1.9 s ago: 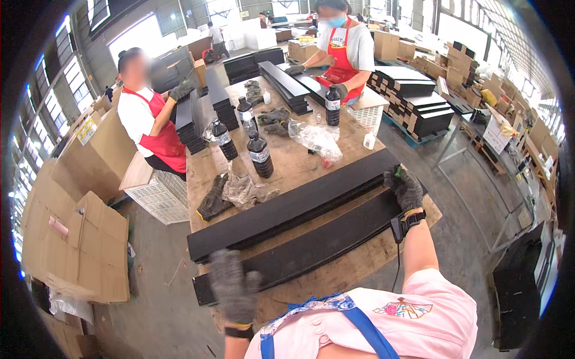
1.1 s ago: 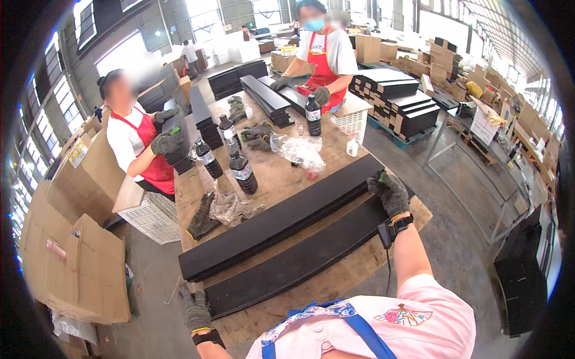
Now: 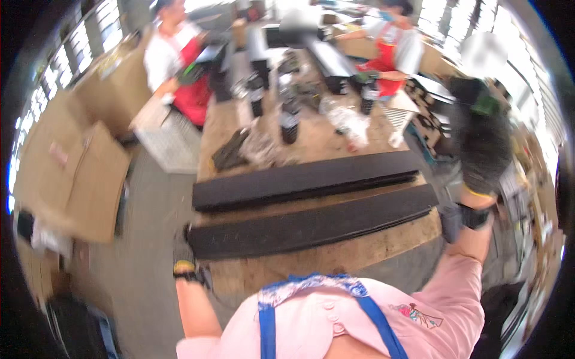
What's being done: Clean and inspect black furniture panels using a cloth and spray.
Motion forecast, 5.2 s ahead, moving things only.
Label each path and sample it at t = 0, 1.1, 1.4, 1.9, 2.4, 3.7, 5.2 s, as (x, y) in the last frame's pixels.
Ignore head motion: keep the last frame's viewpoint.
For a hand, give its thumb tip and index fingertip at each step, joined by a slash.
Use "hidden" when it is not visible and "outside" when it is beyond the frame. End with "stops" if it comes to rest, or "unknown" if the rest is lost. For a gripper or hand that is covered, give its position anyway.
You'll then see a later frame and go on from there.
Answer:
left hand: (183, 226)/(191, 221) (220, 244)/(203, 234) (218, 245)/(200, 236) (218, 244)/(199, 232) (216, 245)/(199, 235) (277, 249)/(263, 204) (258, 255)/(253, 209)
right hand: (491, 108)/(472, 82) (198, 223)/(201, 216) (199, 221)/(199, 216) (202, 224)/(199, 218) (242, 218)/(247, 212) (341, 204)/(347, 203) (431, 181)/(433, 184)

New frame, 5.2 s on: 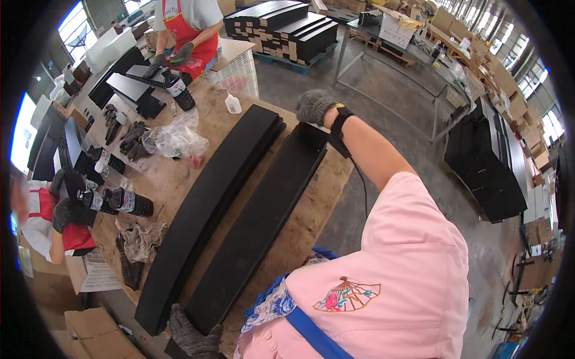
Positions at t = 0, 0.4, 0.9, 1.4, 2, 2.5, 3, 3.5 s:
left hand: (220, 326)/(177, 307) (216, 325)/(175, 306) (217, 324)/(175, 304) (215, 324)/(176, 302) (214, 322)/(175, 304) (213, 324)/(173, 302) (207, 322)/(178, 301) (213, 318)/(179, 300)
right hand: (302, 112)/(307, 111) (270, 157)/(273, 151) (304, 117)/(308, 121) (337, 134)/(337, 135) (310, 162)/(313, 159) (261, 257)/(251, 249) (240, 288)/(234, 286) (231, 303)/(229, 301)

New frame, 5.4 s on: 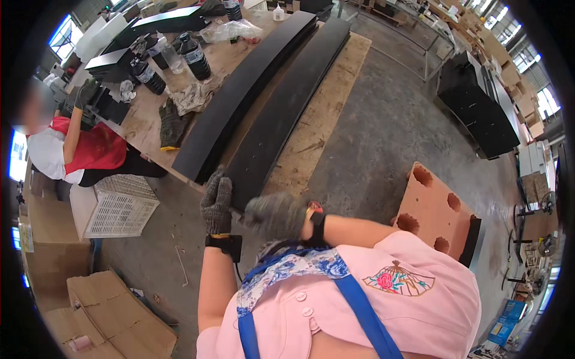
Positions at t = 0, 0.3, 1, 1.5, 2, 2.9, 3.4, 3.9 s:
plastic bottle of black liquid: (195, 58) (195, 58) (195, 58) (195, 58) (195, 58) (195, 58) (195, 58) (183, 77)
small green and black sponge pad: hidden (299, 133) (294, 119) (293, 129) (306, 132) (329, 140) (396, 83) (401, 44)
left hand: (225, 184)/(222, 174) (227, 180)/(223, 169) (229, 181)/(225, 171) (229, 182)/(225, 172) (229, 181)/(226, 172) (202, 188)/(205, 180) (230, 65)/(207, 67) (201, 75)/(187, 77)
right hand: (254, 217)/(253, 212) (301, 122)/(297, 135) (295, 113)/(295, 116) (293, 124)/(297, 128) (279, 151)/(283, 155) (336, 132)/(328, 137) (399, 81)/(397, 84) (405, 44)/(403, 46)

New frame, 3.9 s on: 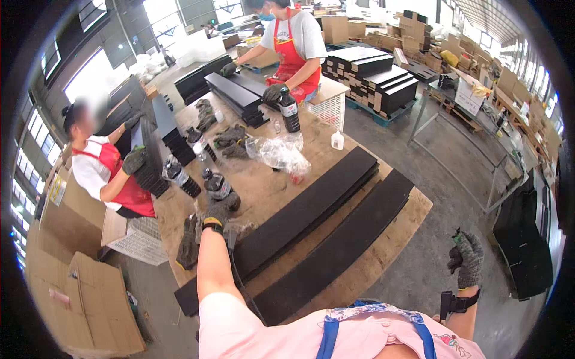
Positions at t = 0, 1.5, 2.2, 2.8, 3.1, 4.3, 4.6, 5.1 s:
plastic bottle of black liquid: (221, 190) (282, 248) (291, 242) (283, 241) (286, 231) (300, 209) (304, 201) (308, 201)
small green and black sponge pad: (457, 235) (339, 235) (342, 209) (323, 209) (321, 214) (326, 213) (327, 208) (327, 202)
left hand: (237, 197)/(228, 187) (300, 247)/(297, 231) (306, 244)/(298, 231) (274, 259)/(256, 232) (262, 250)/(263, 208) (282, 222)/(285, 180) (281, 209)/(293, 168) (280, 209)/(294, 166)
right hand: (461, 239)/(459, 236) (345, 230)/(335, 237) (350, 206)/(344, 211) (331, 201)/(324, 210) (330, 205)/(322, 212) (335, 205)/(321, 211) (336, 202)/(326, 211) (334, 198)/(327, 207)

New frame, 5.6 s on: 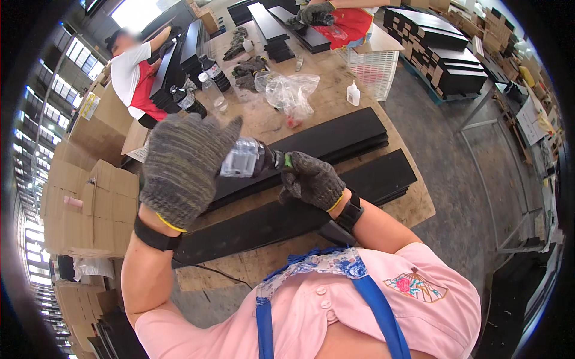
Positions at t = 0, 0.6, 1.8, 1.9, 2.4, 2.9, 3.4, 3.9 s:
plastic bottle of black liquid: (234, 157) (237, 157) (205, 122) (219, 125) stops
small green and black sponge pad: (286, 161) (288, 168) (281, 160) (289, 157) (347, 131) (270, 168) (195, 208) (411, 195)
left hand: (214, 164)/(223, 122) (223, 166)/(229, 119) (218, 121)/(212, 114) (230, 129)/(229, 126) (267, 186)/(271, 164) (205, 238)/(192, 223) (169, 245)/(166, 236) (171, 243)/(174, 231)
right hand: (298, 156)/(285, 165) (297, 162)/(286, 167) (296, 155)/(287, 161) (299, 155)/(288, 157) (349, 144)/(338, 131) (282, 163)/(265, 164) (201, 218)/(192, 201) (416, 194)/(416, 191)

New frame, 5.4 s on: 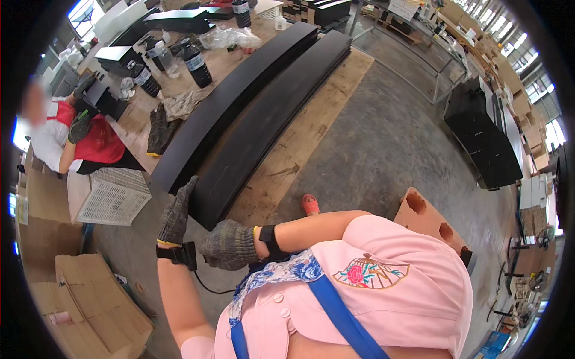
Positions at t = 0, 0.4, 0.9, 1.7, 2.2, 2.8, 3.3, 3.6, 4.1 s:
long black furniture panel: (270, 118) (270, 118) (270, 118) (270, 118) (286, 115) (268, 106) (284, 117) (276, 129) (276, 129)
small green and black sponge pad: hidden hidden hidden hidden (366, 44) (363, 46) (344, 45) (303, 57) (325, 35)
left hand: (183, 192)/(190, 179) (186, 195)/(192, 180) (184, 210)/(173, 198) (276, 142)/(252, 102) (271, 130)/(263, 100) (255, 111)/(249, 107) (265, 106)/(258, 101) (276, 88)/(267, 67) (221, 160)/(201, 155)
right hand: (218, 254)/(216, 248) (230, 195)/(233, 189) (344, 46)/(346, 46) (350, 42)/(352, 42) (367, 44)/(367, 45) (367, 45)/(365, 47) (348, 39)/(341, 41) (312, 53)/(301, 54) (333, 31)/(325, 28)

